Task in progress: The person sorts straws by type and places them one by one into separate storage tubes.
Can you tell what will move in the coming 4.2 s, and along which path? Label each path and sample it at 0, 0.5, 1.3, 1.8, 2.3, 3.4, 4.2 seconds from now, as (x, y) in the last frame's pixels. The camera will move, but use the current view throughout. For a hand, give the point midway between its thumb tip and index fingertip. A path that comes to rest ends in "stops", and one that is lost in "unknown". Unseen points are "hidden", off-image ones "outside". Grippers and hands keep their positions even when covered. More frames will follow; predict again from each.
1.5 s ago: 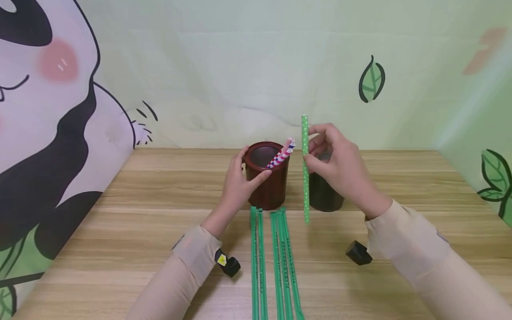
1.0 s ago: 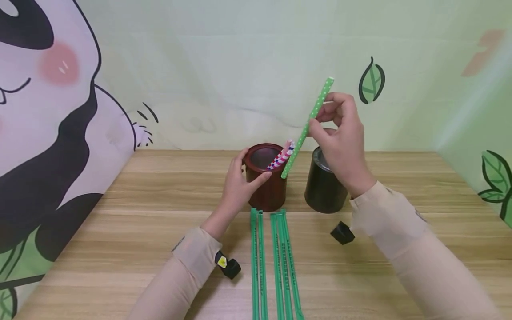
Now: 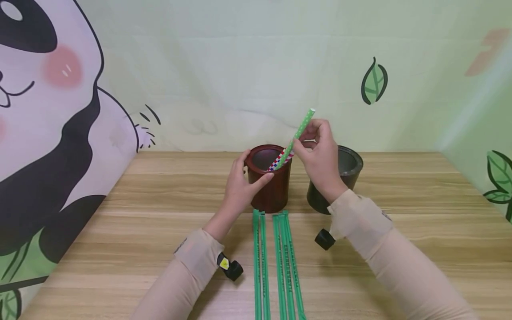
green polka-dot paper straw: (291, 148) (287, 153) (283, 161) stops
left hand: (258, 161) (258, 161) (258, 161) (258, 156) (274, 165) (259, 216) (253, 226)
right hand: (293, 136) (288, 143) (290, 145) (297, 149) (309, 155) (336, 158) (335, 161)

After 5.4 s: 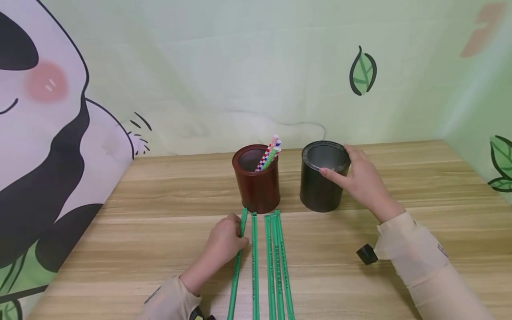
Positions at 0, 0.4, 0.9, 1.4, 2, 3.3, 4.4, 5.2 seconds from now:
green wrapped straw: (237, 268) (236, 266) (243, 252) (269, 215) (286, 125) (317, 157) stops
left hand: (241, 226) (241, 224) (247, 212) (268, 181) (277, 114) (307, 144) (292, 161) (272, 205)

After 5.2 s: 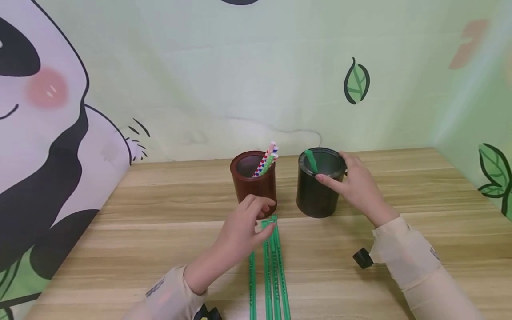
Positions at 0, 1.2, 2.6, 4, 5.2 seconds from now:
green wrapped straw: (253, 276) (253, 275) (245, 271) (266, 191) (303, 146)
left hand: (270, 210) (250, 236) (247, 231) (263, 169) (289, 130)

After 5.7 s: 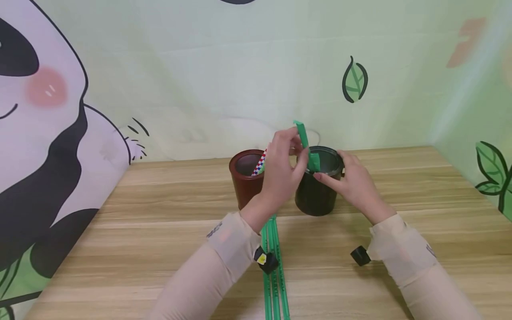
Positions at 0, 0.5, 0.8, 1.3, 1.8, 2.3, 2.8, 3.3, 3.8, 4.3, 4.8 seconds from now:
green wrapped straw: (307, 153) (315, 160) stops
left hand: (299, 142) (312, 156) (313, 159) (300, 158) (286, 184) (274, 208) (265, 229) (264, 239) stops

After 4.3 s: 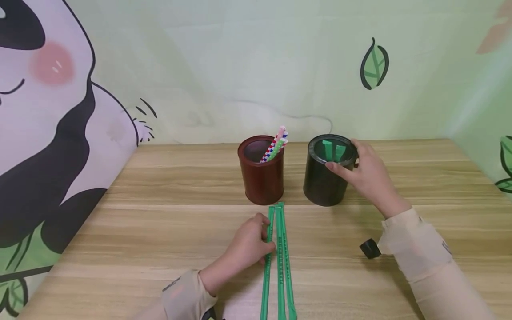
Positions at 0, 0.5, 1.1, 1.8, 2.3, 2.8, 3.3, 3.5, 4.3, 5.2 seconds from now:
green wrapped straw: (267, 265) (265, 264) (263, 258) (270, 231) (289, 175) (297, 118) (309, 106) (314, 115) (327, 132) (325, 149)
left hand: (267, 228) (266, 227) (265, 222) (269, 197) (283, 154) (289, 114) (297, 103) (303, 110) (321, 124) (320, 137)

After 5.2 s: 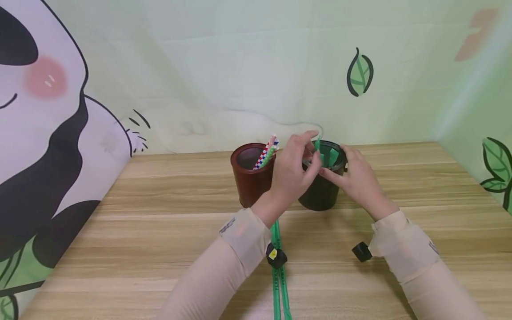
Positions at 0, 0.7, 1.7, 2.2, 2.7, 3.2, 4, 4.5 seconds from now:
green wrapped straw: (275, 273) (275, 273) (275, 273) (275, 273) (275, 273) (275, 267) (271, 269) (266, 267)
left hand: (310, 144) (299, 151) (270, 193) (267, 209) (268, 225) (270, 233) (269, 231) (267, 226)

